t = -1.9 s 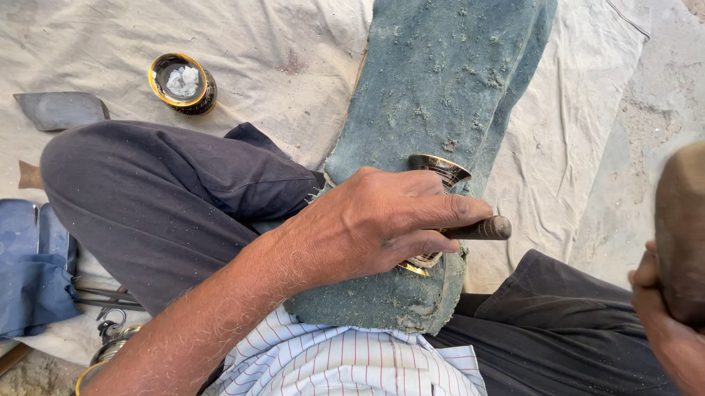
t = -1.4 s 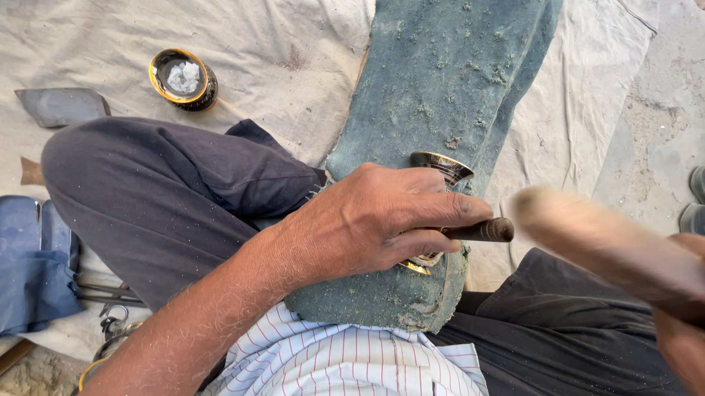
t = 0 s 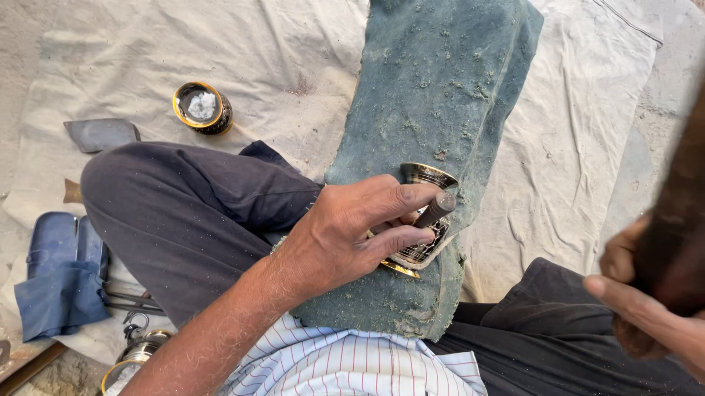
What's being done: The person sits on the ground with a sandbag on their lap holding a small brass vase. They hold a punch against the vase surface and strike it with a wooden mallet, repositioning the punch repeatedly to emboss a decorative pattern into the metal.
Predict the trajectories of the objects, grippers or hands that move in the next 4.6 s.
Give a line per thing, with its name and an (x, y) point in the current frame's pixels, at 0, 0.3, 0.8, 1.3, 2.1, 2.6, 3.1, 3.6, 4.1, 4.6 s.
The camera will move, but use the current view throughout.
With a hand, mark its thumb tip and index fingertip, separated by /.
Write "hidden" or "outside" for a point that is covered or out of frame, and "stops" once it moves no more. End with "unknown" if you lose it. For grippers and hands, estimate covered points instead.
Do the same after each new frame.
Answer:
dark metal punch: (434, 211) (434, 203) (485, 176) (506, 191) (508, 196) (510, 195) (512, 190) (510, 189) stops
wooden mallet: (672, 236) (696, 238) (634, 286) (635, 212) (654, 253) (648, 291) (644, 318) (651, 327) (595, 239) (596, 230)
left hand: (424, 243)/(437, 195) (444, 232)/(450, 191) (480, 216)/(492, 160) (489, 221)/(517, 169) (487, 222)/(521, 173) (490, 222)/(522, 174) (492, 220)/(521, 170) (488, 216)/(522, 164) (493, 217)/(518, 168) (488, 218)/(514, 166)
right hand: (612, 284)/(638, 239) (599, 256)/(623, 223) (594, 262)/(616, 250) (573, 287)/(583, 269) (584, 285)/(595, 249) (597, 298)/(620, 308) (594, 291)/(614, 301) (599, 287)/(616, 297) (599, 279)/(614, 289) (608, 282)/(621, 292)

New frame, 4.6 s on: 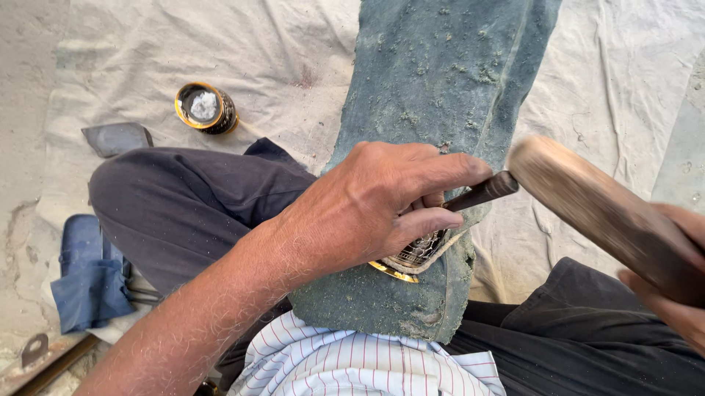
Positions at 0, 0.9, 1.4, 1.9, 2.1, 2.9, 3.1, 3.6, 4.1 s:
dark metal punch: (478, 194) (473, 201) (468, 205) (493, 188) (491, 204) (505, 219) (502, 221) (502, 226) (469, 150)
wooden mallet: (619, 222) (694, 325) (696, 239) (656, 211) (601, 244) (684, 287) (691, 307) (607, 304) (686, 289)
left hand: (460, 227)/(486, 171) (452, 232)/(488, 174) (447, 233)/(485, 179) (473, 224)/(500, 167) (467, 231)/(502, 179) (476, 246)/(519, 200) (471, 246)/(516, 203) (467, 248)/(521, 205) (466, 214)/(493, 140)
right hand: (631, 279)/(646, 290) (658, 285)/(683, 306) (641, 291)/(666, 291) (616, 281)/(644, 271) (626, 282)/(645, 274) (577, 348)/(610, 331) (580, 351)/(609, 325) (590, 341)/(620, 319) (590, 317)/(613, 298)

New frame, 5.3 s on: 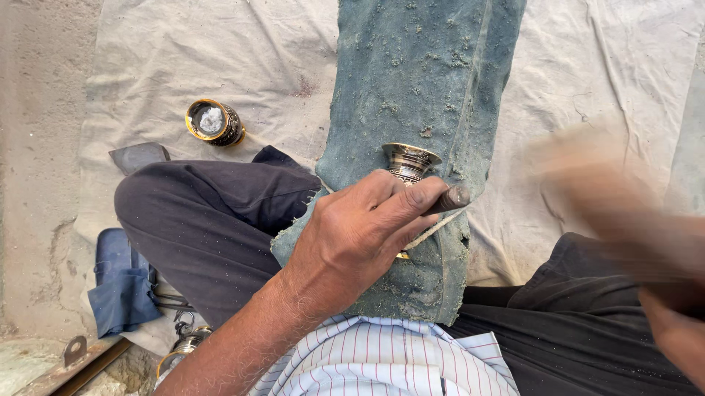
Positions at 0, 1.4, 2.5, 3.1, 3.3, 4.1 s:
dark metal punch: (443, 202) (438, 202) (432, 196) (416, 199) (419, 207) (416, 192)
wooden mallet: (633, 225) (625, 209) (612, 209) (645, 192) (650, 207) (648, 172)
left hand: (434, 224)/(444, 179) (426, 228)/(442, 181) (418, 225)/(437, 172) (415, 226)/(415, 185) (413, 233)/(422, 194) (408, 219)/(415, 169)
right hand: (621, 281)/(634, 251) (654, 261)/(632, 245) (627, 260)/(635, 245) (627, 261)/(636, 240) (626, 263)/(636, 251) (659, 249)/(678, 248)

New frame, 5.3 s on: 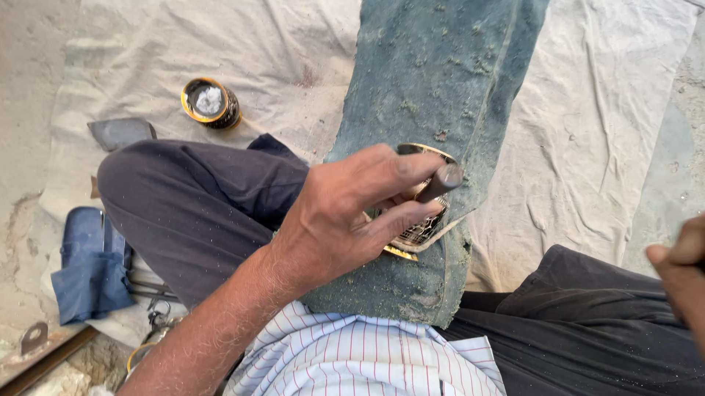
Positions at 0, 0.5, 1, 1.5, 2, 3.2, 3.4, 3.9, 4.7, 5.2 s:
dark metal punch: (436, 186) (442, 171) (445, 171) (444, 171) (443, 169) (444, 171) (446, 171) (449, 172) (442, 169) (449, 174)
wooden mallet: hidden (593, 173) (587, 182) (684, 125) (663, 161) (637, 169) (626, 173) outside (672, 134) (644, 174)
left hand: (436, 215)/(442, 168) (437, 205)/(441, 153) (438, 204)/(442, 150) (439, 204)/(443, 149) (435, 203)/(441, 150) (436, 203)/(442, 154) (436, 202)/(444, 156) (438, 212)/(447, 160) (435, 207)/(448, 149) (437, 209)/(449, 157)
right hand: (644, 260)/(660, 262) (648, 239)/(664, 241) (649, 232)/(665, 235) (645, 232)/(661, 237) (648, 234)/(665, 240) (651, 237)/(666, 246) (651, 234)/(666, 243) (651, 224)/(667, 235) (661, 239)/(676, 250) (668, 232)/(678, 234)

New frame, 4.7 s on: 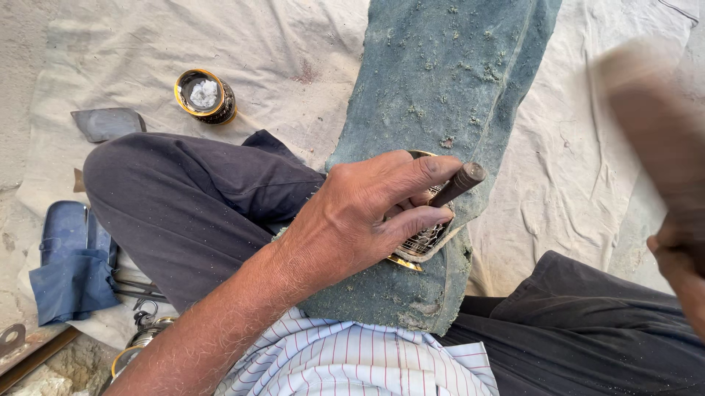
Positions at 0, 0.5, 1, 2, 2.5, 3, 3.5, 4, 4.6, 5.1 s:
dark metal punch: (455, 186) (462, 191) (463, 196) (463, 194) (455, 187) (454, 183) (460, 192) (463, 198) (403, 186) (447, 208)
wooden mallet: (663, 148) (634, 185) (615, 200) (615, 210) (702, 164) (671, 127) (700, 123) (704, 163) (521, 197) (478, 208)
left hand: (446, 223)/(462, 166) (448, 225)/(463, 174) (447, 226)/(463, 175) (448, 227)/(463, 176) (446, 222)/(455, 167) (448, 222)/(461, 166) (447, 225)/(457, 176) (449, 230)/(463, 179) (404, 217)/(405, 168) (436, 236)/(441, 194)
right hand: (647, 249)/(661, 260) (654, 242)/(663, 244) (668, 243)/(680, 249) (661, 244)/(675, 247) (661, 250)/(676, 249) (665, 245)/(680, 239) (665, 246)/(679, 235) (660, 243)/(674, 223) (511, 272)/(505, 230) (473, 278)/(461, 240)

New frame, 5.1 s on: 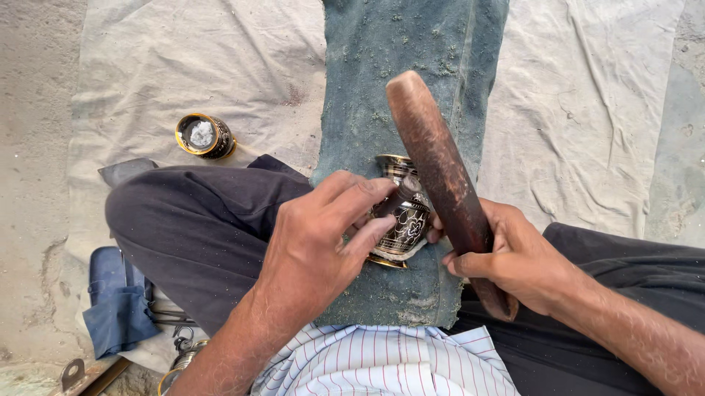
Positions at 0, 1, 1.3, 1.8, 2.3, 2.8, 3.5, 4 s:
dark metal punch: (400, 197) (457, 198) (413, 162) (427, 188) (432, 180) (432, 181) (436, 187) (439, 190)
wooden mallet: (452, 192) (552, 215) (627, 293) (637, 290) (577, 111) (694, 87) (556, 171) (687, 154)
left hand: (395, 225)/(392, 185) (446, 224)/(453, 181) (431, 208)/(424, 158) (435, 213)/(431, 163) (438, 203)/(432, 154) (438, 208)/(431, 154) (437, 212)/(435, 165) (437, 212)/(437, 165)
right hand: (455, 261)/(442, 226) (580, 252)/(597, 223) (606, 245)/(608, 201) (583, 276)/(606, 239) (628, 188)/(620, 131) (659, 174)/(656, 137) (611, 196)/(619, 175) (615, 195)/(618, 179)

